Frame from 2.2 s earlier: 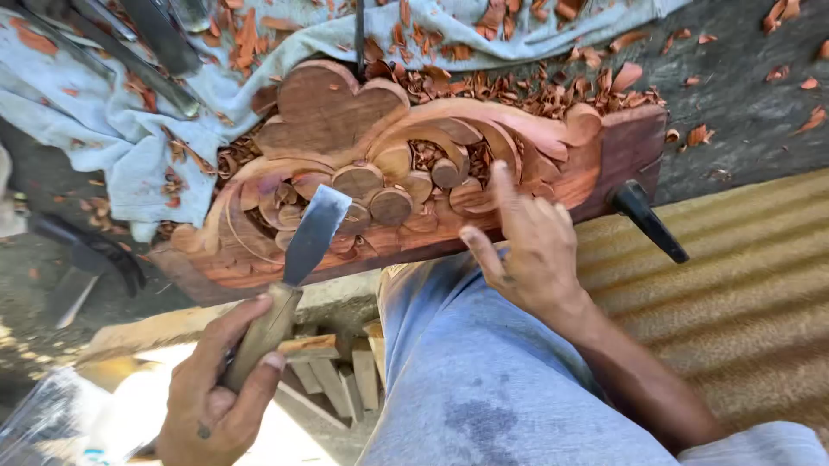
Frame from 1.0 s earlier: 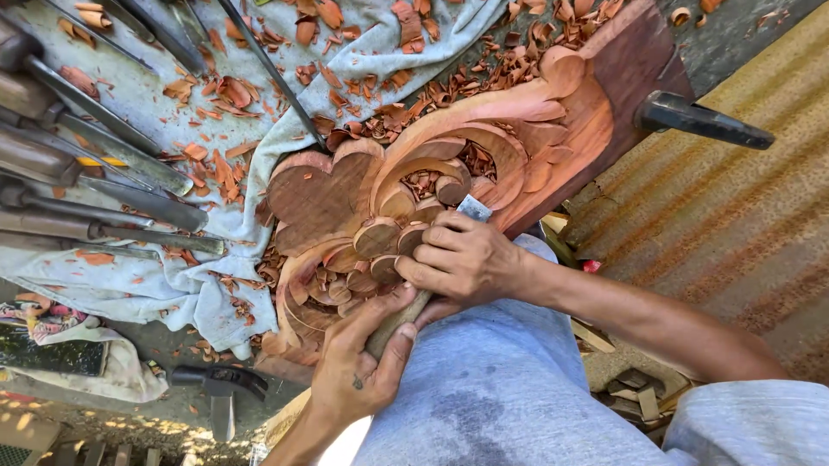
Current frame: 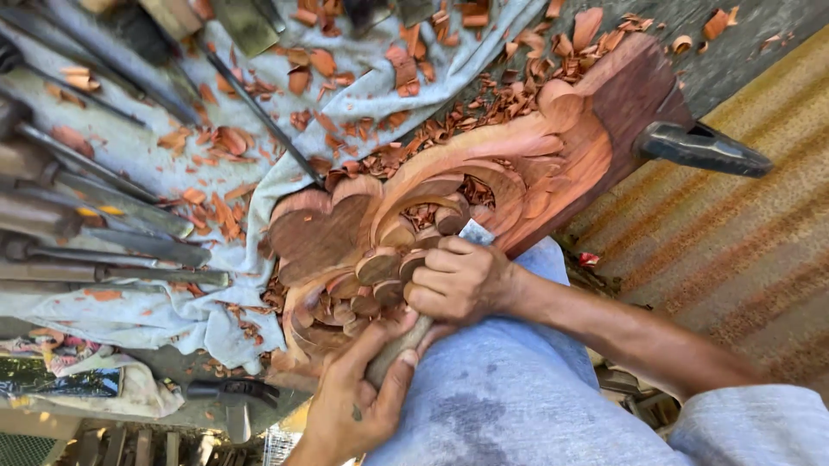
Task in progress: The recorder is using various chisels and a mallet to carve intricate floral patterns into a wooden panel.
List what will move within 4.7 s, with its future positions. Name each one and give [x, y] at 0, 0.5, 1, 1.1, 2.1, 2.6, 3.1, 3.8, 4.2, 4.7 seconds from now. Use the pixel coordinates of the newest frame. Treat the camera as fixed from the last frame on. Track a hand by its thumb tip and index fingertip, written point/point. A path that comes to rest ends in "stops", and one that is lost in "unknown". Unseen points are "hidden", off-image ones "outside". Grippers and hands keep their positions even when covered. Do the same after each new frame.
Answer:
wide flat chisel with wooden handle: [425, 308] [427, 303] [432, 299] [441, 280] [433, 290] [429, 290] [433, 299] [429, 283] [430, 284] [411, 296]
left hand: [409, 356]/[409, 318] [412, 351]/[411, 310] [414, 340]/[414, 298] [412, 335]/[422, 288] [418, 333]/[418, 297] [407, 342]/[419, 298] [367, 391]/[341, 383] [410, 329]/[408, 291] [390, 370]/[355, 365] [396, 348]/[398, 305]
right hand: [413, 333]/[422, 281] [414, 304]/[420, 280] [416, 320]/[418, 274] [415, 307]/[429, 268] [422, 287]/[424, 268] [410, 312]/[412, 267] [413, 314]/[420, 266] [409, 310]/[414, 267] [412, 319]/[415, 265] [409, 359]/[407, 293]

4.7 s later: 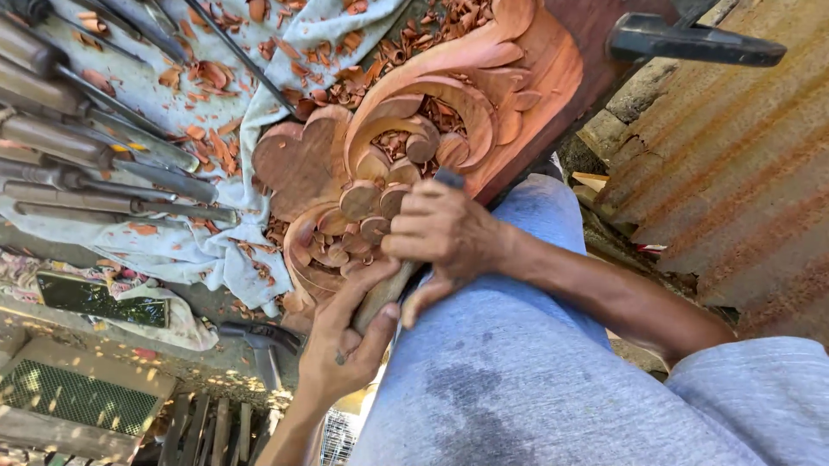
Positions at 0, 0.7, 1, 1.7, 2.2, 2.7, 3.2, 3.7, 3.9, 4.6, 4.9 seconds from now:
wide flat chisel with wooden handle: [404, 255] [416, 243] [420, 240] [412, 234] [413, 232] [423, 231] [420, 233] [423, 230] [423, 231] stops
left hand: [393, 308]/[392, 265] [407, 296]/[402, 269] [410, 295]/[405, 270] [395, 286]/[391, 272] [399, 283]/[396, 262] [407, 282]/[405, 257] [406, 284]/[404, 262] [412, 282]/[406, 262] [414, 281]/[406, 257] [419, 289]/[412, 268] [415, 294]/[407, 267]
right hand: [403, 317]/[401, 252] [388, 258]/[412, 239] [392, 257]/[414, 239] [389, 256]/[408, 232] [387, 250]/[407, 230] [392, 253]/[417, 233] [392, 240]/[420, 229] [388, 233]/[421, 233] [383, 228]/[416, 228] [388, 238]/[424, 240] [387, 248]/[423, 242]

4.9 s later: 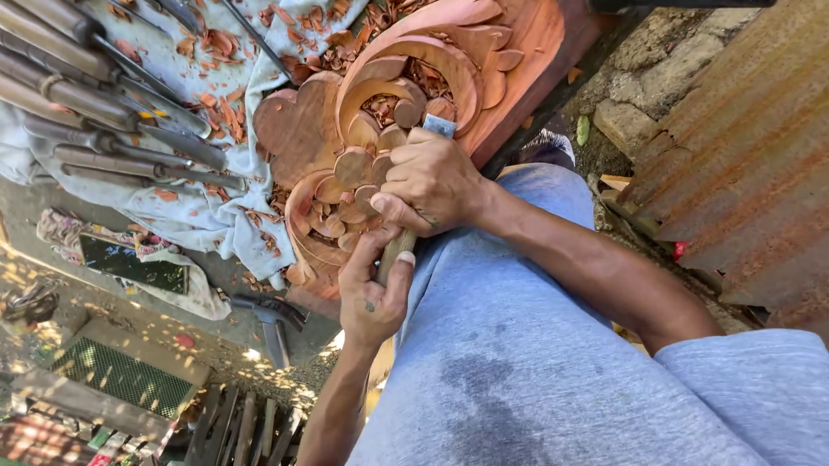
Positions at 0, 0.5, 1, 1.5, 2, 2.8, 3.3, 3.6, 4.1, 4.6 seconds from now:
wide flat chisel with wooden handle: [413, 202] [417, 203] [412, 205] [414, 202] [400, 223] [392, 237] [425, 224] [432, 224] [431, 224] [411, 227]
left hand: [405, 256]/[398, 230] [413, 254]/[407, 232] [409, 257]/[402, 235] [410, 258]/[407, 232] [392, 282]/[386, 261] [379, 291]/[383, 243] [449, 271]/[441, 243] [454, 262]/[453, 246] [450, 260]/[452, 244] [424, 279]/[427, 261]
right hand: [378, 207]/[413, 206] [388, 208]/[418, 208] [384, 204]/[411, 203] [387, 209]/[417, 200] [369, 244]/[406, 226] [375, 261]/[406, 227] [416, 283]/[423, 231] [430, 255]/[438, 223] [429, 248]/[434, 221] [415, 248]/[430, 221]

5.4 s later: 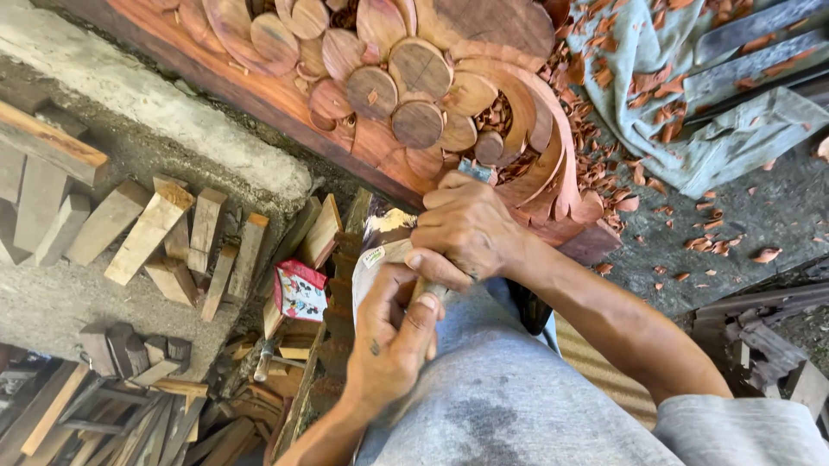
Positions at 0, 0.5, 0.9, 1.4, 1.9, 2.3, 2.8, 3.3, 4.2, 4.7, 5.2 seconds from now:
wide flat chisel with wooden handle: [443, 251] [529, 314] [459, 256] [464, 251] [470, 251] [545, 345] [599, 258] [783, 212] [749, 213] [773, 215] [761, 228]
left hand: [430, 296]/[435, 283] [491, 369]/[511, 320] [449, 313]/[449, 291] [456, 306]/[457, 287] [460, 305]/[457, 286] [548, 450]/[551, 335] [612, 333]/[580, 212] [815, 261]/[771, 158] [747, 272]/[739, 190] [784, 261]/[757, 182] [761, 285]/[747, 199]
right hand: [413, 266]/[445, 254] [497, 314]/[516, 304] [427, 274]/[456, 257] [435, 261]/[466, 252] [440, 262]/[473, 251] [574, 325]/[541, 322] [515, 269]/[537, 224] [686, 251]/[719, 233] [662, 238]/[704, 229] [649, 245]/[699, 239] [654, 244]/[704, 238]

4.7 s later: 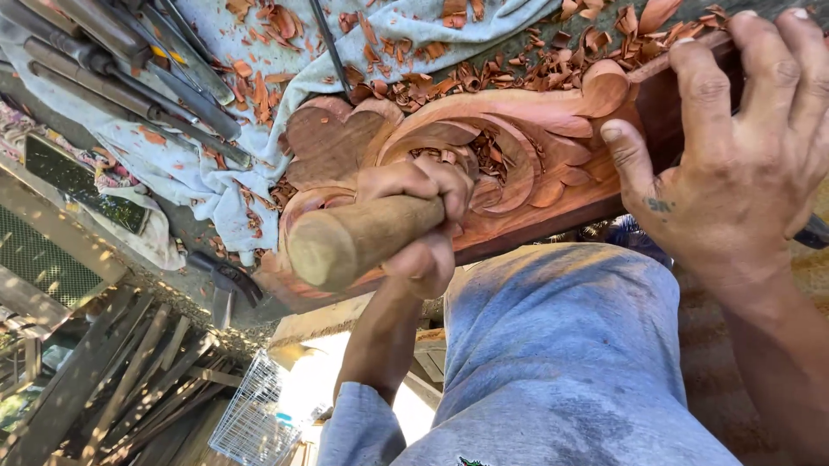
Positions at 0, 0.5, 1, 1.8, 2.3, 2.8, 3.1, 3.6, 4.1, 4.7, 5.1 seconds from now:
wide flat chisel with wooden handle: [412, 214] [443, 210] [442, 204] [467, 216] [454, 198] [467, 220] [434, 214] [405, 222] [413, 324] [448, 314] [479, 290]
left hand: [405, 260]/[421, 180] [438, 273]/[444, 182] [422, 268]/[441, 172] [459, 279]/[465, 189] [441, 269]/[453, 170] [472, 282]/[470, 188] [424, 286]/[438, 201] [395, 278]/[422, 199] outside/[348, 391] [451, 360]/[451, 313] [517, 332]/[503, 307]
right hand: [645, 158]/[693, 91] [653, 150]/[700, 80] [663, 142]/[715, 70] [665, 139]/[717, 63] [668, 140]/[723, 49] [668, 135]/[715, 48] [658, 134]/[709, 60] [661, 124]/[721, 48] [411, 380]/[414, 306] [437, 378]/[428, 313] [450, 331]/[473, 302]

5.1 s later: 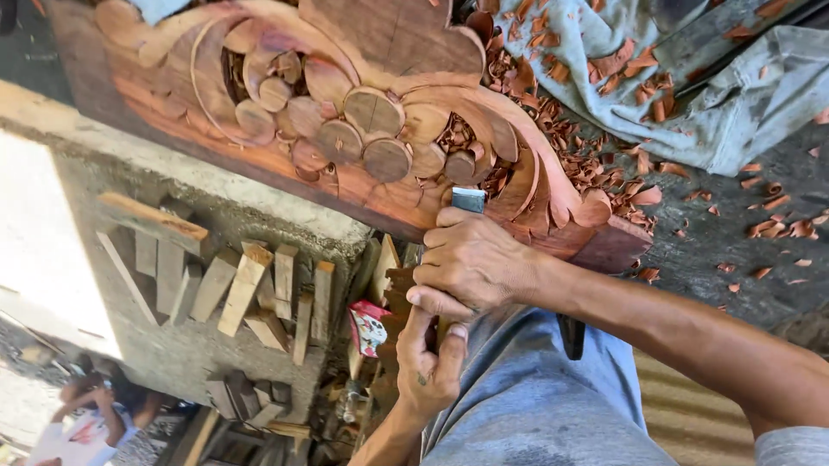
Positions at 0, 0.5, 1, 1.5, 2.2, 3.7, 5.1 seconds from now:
wide flat chisel with wooden handle: [451, 278] [456, 280] [459, 280] [455, 275] [472, 308] [450, 278] [477, 307]
left hand: [457, 326]/[457, 301] [457, 325]/[462, 308] [464, 327]/[467, 311] [458, 327]/[463, 303] [470, 351]/[485, 345] [454, 322]/[461, 317] [470, 352]/[472, 345]
right hand: [413, 304]/[445, 288] [417, 296]/[448, 286] [423, 301]/[455, 290] [415, 291]/[450, 281] [442, 335]/[474, 309] [418, 302]/[446, 287] [439, 328]/[466, 308]

